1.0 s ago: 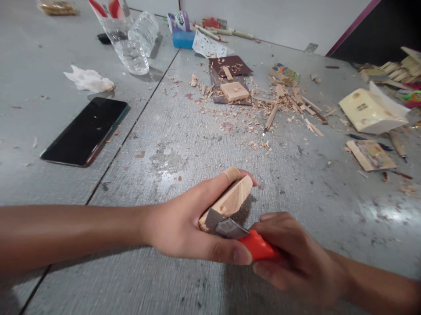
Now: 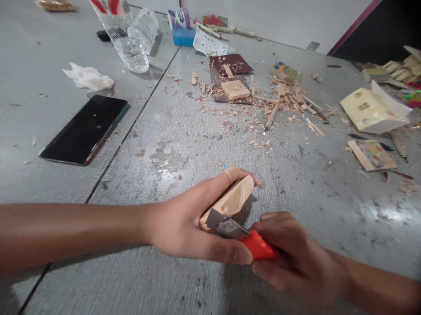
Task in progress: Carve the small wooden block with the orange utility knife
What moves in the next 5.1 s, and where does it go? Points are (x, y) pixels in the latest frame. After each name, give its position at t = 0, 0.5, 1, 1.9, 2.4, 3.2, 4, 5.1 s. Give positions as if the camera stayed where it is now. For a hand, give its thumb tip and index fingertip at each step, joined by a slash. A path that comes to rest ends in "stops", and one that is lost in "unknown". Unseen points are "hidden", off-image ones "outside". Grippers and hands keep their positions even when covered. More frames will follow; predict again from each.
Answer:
small wooden block: (229, 201) (229, 201) (229, 201) (229, 202) (229, 202) (231, 213) stops
orange utility knife: (250, 242) (251, 242) (251, 242) (252, 244) (252, 244) (253, 251) stops
left hand: (254, 288)/(258, 195) (256, 287)/(257, 195) (256, 289)/(259, 194) (256, 268)/(258, 196) (256, 267)/(259, 194) outside/(262, 201) outside/(263, 203) (252, 304)/(263, 199)
right hand: (249, 270)/(270, 268) (248, 269)/(270, 268) (248, 269)/(271, 265) (248, 269)/(269, 268) (248, 270)/(271, 268) (255, 284)/(262, 276) (253, 284)/(261, 276) (249, 278)/(259, 274)

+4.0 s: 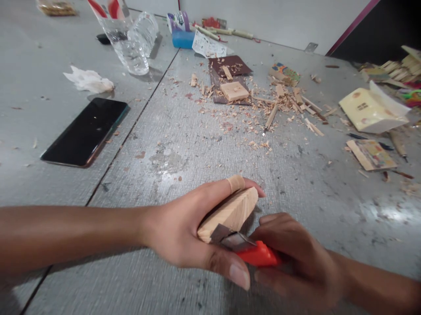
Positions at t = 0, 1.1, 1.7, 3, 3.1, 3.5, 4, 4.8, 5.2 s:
left hand: outside/(262, 204) (252, 304)/(263, 199) (255, 297)/(263, 200) (253, 273)/(261, 204) (255, 275)/(261, 202) (259, 275)/(263, 201) (254, 273)/(263, 201) (259, 277)/(262, 202) (256, 275)/(261, 201)
right hand: (253, 285)/(261, 277) (250, 279)/(259, 274) (249, 279)/(267, 272) (248, 273)/(259, 270) (248, 272)/(260, 271) (250, 271)/(255, 273) (250, 270)/(248, 268) (249, 271)/(253, 273) (250, 270)/(255, 275)

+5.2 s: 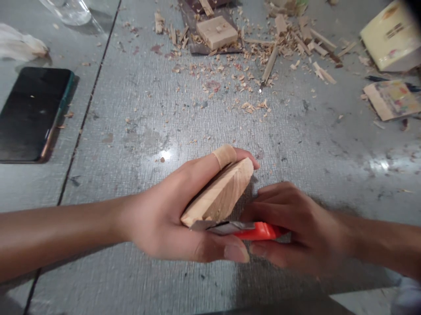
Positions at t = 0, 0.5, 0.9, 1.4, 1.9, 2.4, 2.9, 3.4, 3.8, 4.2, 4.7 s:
orange utility knife: (253, 231) (252, 229) (251, 229) (250, 229) (250, 227) (250, 228) (245, 229) (244, 230) stops
left hand: (252, 265)/(258, 174) (248, 265)/(260, 173) (252, 284)/(261, 168) (250, 300)/(267, 167) (243, 265)/(263, 174) (246, 249)/(261, 171) (247, 253)/(262, 169) (252, 271)/(261, 166) (262, 262)/(260, 168) (264, 258)/(258, 170) (249, 259)/(261, 170)
right hand: (248, 245)/(255, 248) (249, 246)/(261, 245) (248, 251)/(254, 245) (248, 250)/(258, 244) (249, 251)/(265, 246) (248, 249)/(259, 246) (248, 248)/(251, 245) (248, 249)/(257, 249) (247, 246)/(252, 245) stops

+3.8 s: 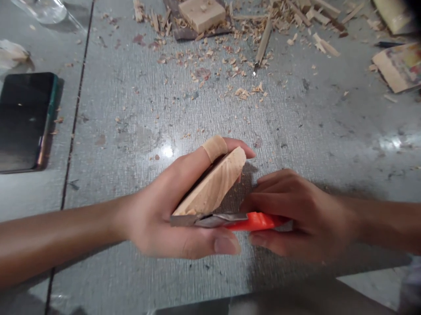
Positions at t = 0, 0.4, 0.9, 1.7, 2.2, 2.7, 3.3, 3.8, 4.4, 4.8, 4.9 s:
orange utility knife: (245, 221) (245, 223) (245, 224) (243, 226) (244, 224) (245, 226) (246, 224) (247, 224) (247, 219) (250, 218) (254, 219)
left hand: (254, 255)/(254, 157) (257, 251)/(253, 159) (242, 253)/(255, 158) (250, 212)/(250, 157) (258, 220)/(251, 155) (259, 302)/(258, 154) (248, 274)/(265, 155) (251, 264)/(259, 158) (247, 265)/(254, 160) (251, 239)/(257, 163) (251, 247)/(255, 167)
right hand: (247, 236)/(253, 235) (248, 238)/(252, 236) (248, 237)/(251, 236) (249, 238)/(256, 236) (250, 241)/(255, 237) (252, 245)/(257, 241) (252, 246)/(257, 241) (252, 246)/(258, 240) (249, 240)/(250, 235) (249, 238)/(263, 236) (248, 239)/(261, 236)

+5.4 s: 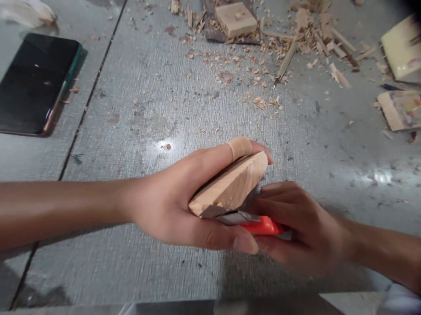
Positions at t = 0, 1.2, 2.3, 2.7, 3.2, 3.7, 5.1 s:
left hand: (260, 259)/(273, 178) (256, 241)/(273, 170) (258, 245)/(276, 174) (259, 243)/(274, 166) (265, 247)/(273, 168) (261, 243)/(279, 170) (260, 242)/(274, 168)
right hand: (250, 242)/(264, 243) (250, 242)/(255, 242) (250, 238)/(239, 234) (249, 240)/(250, 241) (251, 241)/(241, 236) (251, 239)/(243, 236) (252, 238)/(239, 234)

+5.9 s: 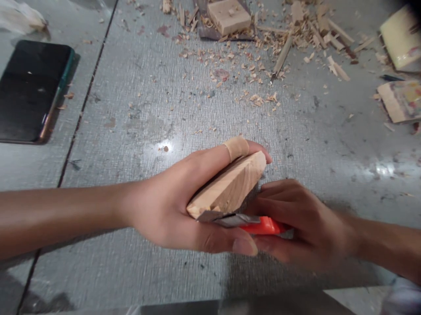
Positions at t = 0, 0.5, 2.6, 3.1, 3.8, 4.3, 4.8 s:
small wooden block: (228, 187) (228, 186) (229, 188) (229, 188) (226, 184) (223, 179) (216, 177)
orange utility knife: (257, 224) (258, 223) hidden hidden (255, 222) (252, 219) (261, 192)
left hand: (257, 246)/(277, 168) (266, 245)/(272, 176) (255, 256)/(268, 179) (283, 259)/(270, 174) (258, 253)/(269, 165) (262, 270)/(270, 155) (260, 265)/(270, 144)
right hand: (252, 240)/(247, 239) (252, 238)/(234, 229) unknown

